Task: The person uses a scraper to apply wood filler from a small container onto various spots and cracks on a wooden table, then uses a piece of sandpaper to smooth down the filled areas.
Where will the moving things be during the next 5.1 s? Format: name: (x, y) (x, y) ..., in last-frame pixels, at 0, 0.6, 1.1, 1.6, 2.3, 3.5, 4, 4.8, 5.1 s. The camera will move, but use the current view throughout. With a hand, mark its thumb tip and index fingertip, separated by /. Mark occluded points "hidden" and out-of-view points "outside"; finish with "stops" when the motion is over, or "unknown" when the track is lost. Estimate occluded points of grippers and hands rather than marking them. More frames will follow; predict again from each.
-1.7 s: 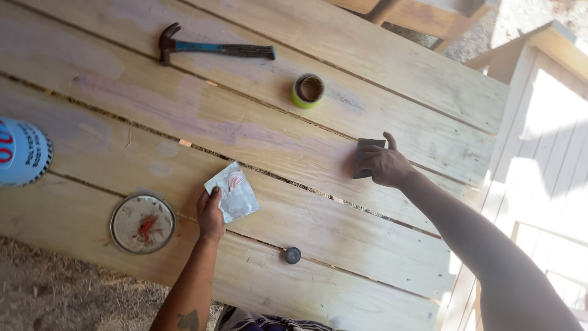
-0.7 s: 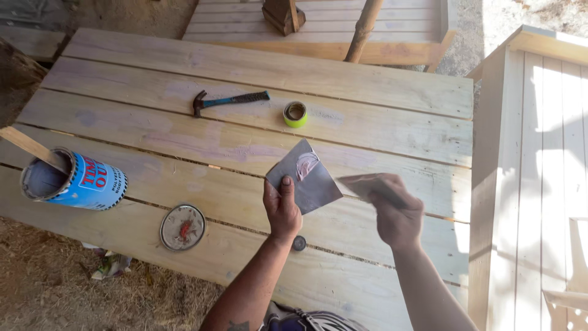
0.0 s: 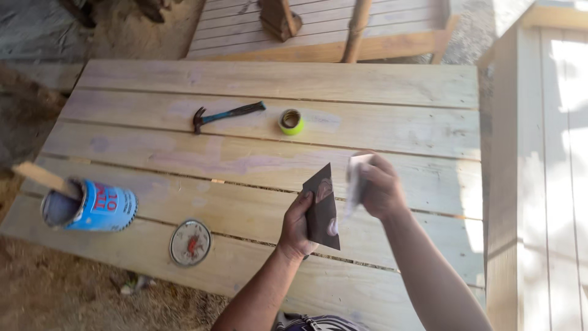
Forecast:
large square metal scraper plate: (322, 207) (299, 188) (305, 189) (282, 176) (248, 219) (248, 219) (246, 220) (299, 156) (288, 175)
small metal scraper blade: (356, 181) (363, 196) (345, 177) (338, 190) (359, 162) (398, 163) (392, 176) (347, 161) (335, 182)
left hand: (308, 191)/(322, 182) (279, 186)/(275, 169) (295, 188)/(297, 173) (268, 178)/(267, 168) (236, 215)/(238, 210) (236, 214)/(237, 209) (236, 214)/(237, 210) (286, 158)/(286, 150) (273, 177)/(273, 168)
right hand: (365, 167)/(354, 163) (376, 204)/(374, 191) (367, 189)/(353, 183) (352, 188)/(342, 184) (360, 163)/(355, 159) (397, 170)/(389, 163) (400, 158)/(406, 163) (345, 172)/(343, 155) (342, 186)/(326, 176)

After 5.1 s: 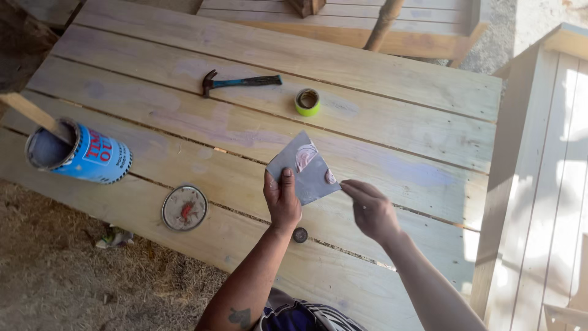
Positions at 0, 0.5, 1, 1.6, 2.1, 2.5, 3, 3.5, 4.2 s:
large square metal scraper plate: (303, 170) (232, 185) (245, 213) (243, 208) (240, 210) (233, 204) (284, 288) (204, 320) outside
small metal scraper blade: (351, 188) (292, 187) (249, 136) (257, 133) (317, 162) (274, 206) (307, 255) outside outside
left hand: (287, 170)/(288, 160) (220, 194)/(216, 184) (236, 212)/(239, 209) (234, 207)/(237, 202) (230, 208)/(233, 201) (221, 210)/(220, 201) (261, 278)/(270, 259) (178, 310)/(194, 290) outside
right hand: (357, 195)/(343, 181) (306, 183)/(287, 188) (255, 134)/(244, 143) (270, 140)/(257, 146) (327, 155)/(316, 165) (280, 213)/(267, 198) (306, 221)/(285, 202) outside/(310, 330) outside

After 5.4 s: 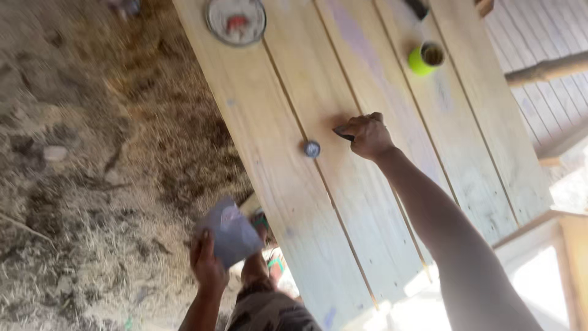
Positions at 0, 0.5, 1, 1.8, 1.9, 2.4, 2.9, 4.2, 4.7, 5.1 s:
large square metal scraper plate: (229, 234) (245, 243) (263, 276) (414, 259) (421, 261) (454, 243) (322, 246) (279, 302) (301, 267) (363, 277)
small metal scraper blade: (345, 132) (353, 149) (349, 162) (469, 259) (478, 260) (436, 231) (354, 145) (336, 105) (364, 182) (391, 237)
left hand: (212, 250)/(212, 235) (219, 245)/(225, 232) (256, 288)/(248, 271) (402, 270)/(396, 254) (411, 267)/(405, 245) (446, 250)/(449, 230) (311, 255)/(306, 235) (264, 317)/(268, 304) (282, 279)/(288, 272) (350, 284)/(345, 272)
right hand: (357, 139)/(340, 132) (362, 157)/(345, 153) (359, 161)/(343, 162) (462, 265)/(454, 263) (487, 260)/(470, 263) (441, 232)/(432, 240) (363, 148)/(354, 142) (344, 108)/(328, 106) (383, 187)/(358, 178) (411, 244)/(398, 235)

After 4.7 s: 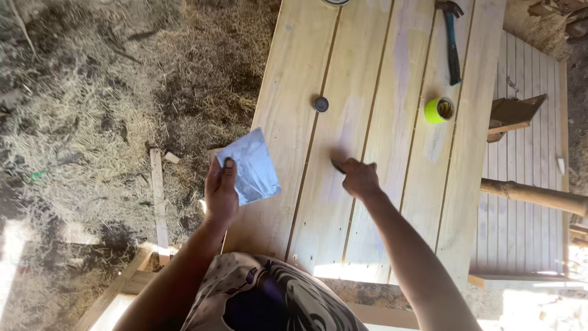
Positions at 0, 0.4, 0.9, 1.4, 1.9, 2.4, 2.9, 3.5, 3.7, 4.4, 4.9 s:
large square metal scraper plate: (249, 166) (292, 208) (349, 245) (378, 302) (376, 294) (383, 288) (373, 288) (279, 248) (283, 245) (268, 244) (267, 246)
small metal scraper blade: (339, 166) (331, 226) (379, 265) (415, 279) (391, 271) (420, 293) (384, 264) (364, 234) (367, 230) (344, 232) (325, 224)
left hand: (229, 161)/(236, 163) (279, 203)/(281, 192) (336, 247)/(339, 235) (373, 284)/(378, 260) (374, 281)/(382, 260) (380, 280)/(388, 262) (357, 298)/(360, 268) (265, 254)/(267, 235) (268, 251)/(271, 235) (254, 250)/(256, 230) (251, 248)/(255, 230)
right hand: (352, 179)/(337, 162) (343, 240)/(337, 230) (375, 282)/(377, 265) (458, 261)/(432, 223) (429, 262)/(405, 221) (424, 300)/(421, 293) (379, 261)/(370, 259) (364, 233)/(359, 230) (367, 229)/(364, 227) (348, 235)/(339, 232) (334, 224)/(323, 222)

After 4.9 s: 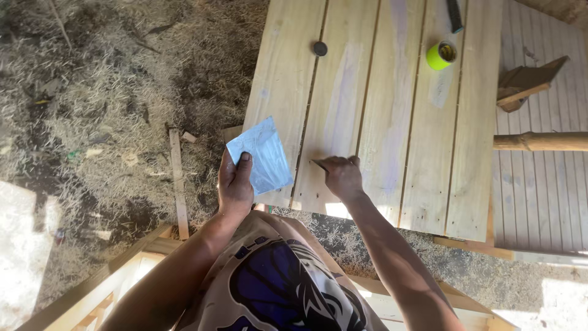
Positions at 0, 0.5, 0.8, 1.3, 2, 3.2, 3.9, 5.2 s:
large square metal scraper plate: (259, 156) (253, 159) (249, 155) (266, 151) (285, 163) (222, 211) (299, 166) (251, 181)
small metal scraper blade: (321, 165) (321, 161) (309, 173) (301, 167) (334, 199) (309, 187) (354, 161) (317, 186)
left hand: (245, 156)/(248, 142) (238, 158)/(241, 144) (235, 156)/(232, 139) (251, 150)/(252, 138) (268, 150)/(281, 135) (212, 219)/(205, 205) (289, 176)/(283, 162) (248, 194)/(238, 177)
right hand: (329, 162)/(319, 163) (329, 164)/(320, 158) (315, 176)/(305, 170) (307, 187)/(301, 168) (328, 179)/(333, 159) (316, 194)/(303, 187) (349, 173)/(346, 154) (325, 191)/(313, 182)

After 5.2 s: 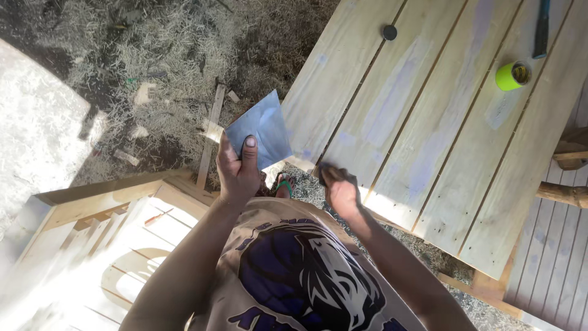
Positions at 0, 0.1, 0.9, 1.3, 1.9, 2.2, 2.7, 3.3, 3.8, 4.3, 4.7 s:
large square metal scraper plate: (258, 131) (259, 136) (258, 138) (253, 144) (265, 125) (245, 107) outside outside outside outside outside
small metal scraper blade: (324, 174) (323, 180) (340, 176) (343, 172) (365, 187) (344, 188) (247, 12) outside outside outside outside
left hand: (250, 142)/(247, 124) (251, 142)/(250, 129) (252, 140)/(249, 128) (245, 146)/(244, 136) (255, 135)/(253, 122) (230, 107)/(230, 89) outside outside outside outside outside
right hand: (330, 182)/(321, 169) (329, 189)/(321, 173) (342, 192)/(325, 179) (339, 185)/(330, 181) (366, 197)/(353, 191) (344, 202)/(345, 181) (250, 39)/outside outside outside outside outside

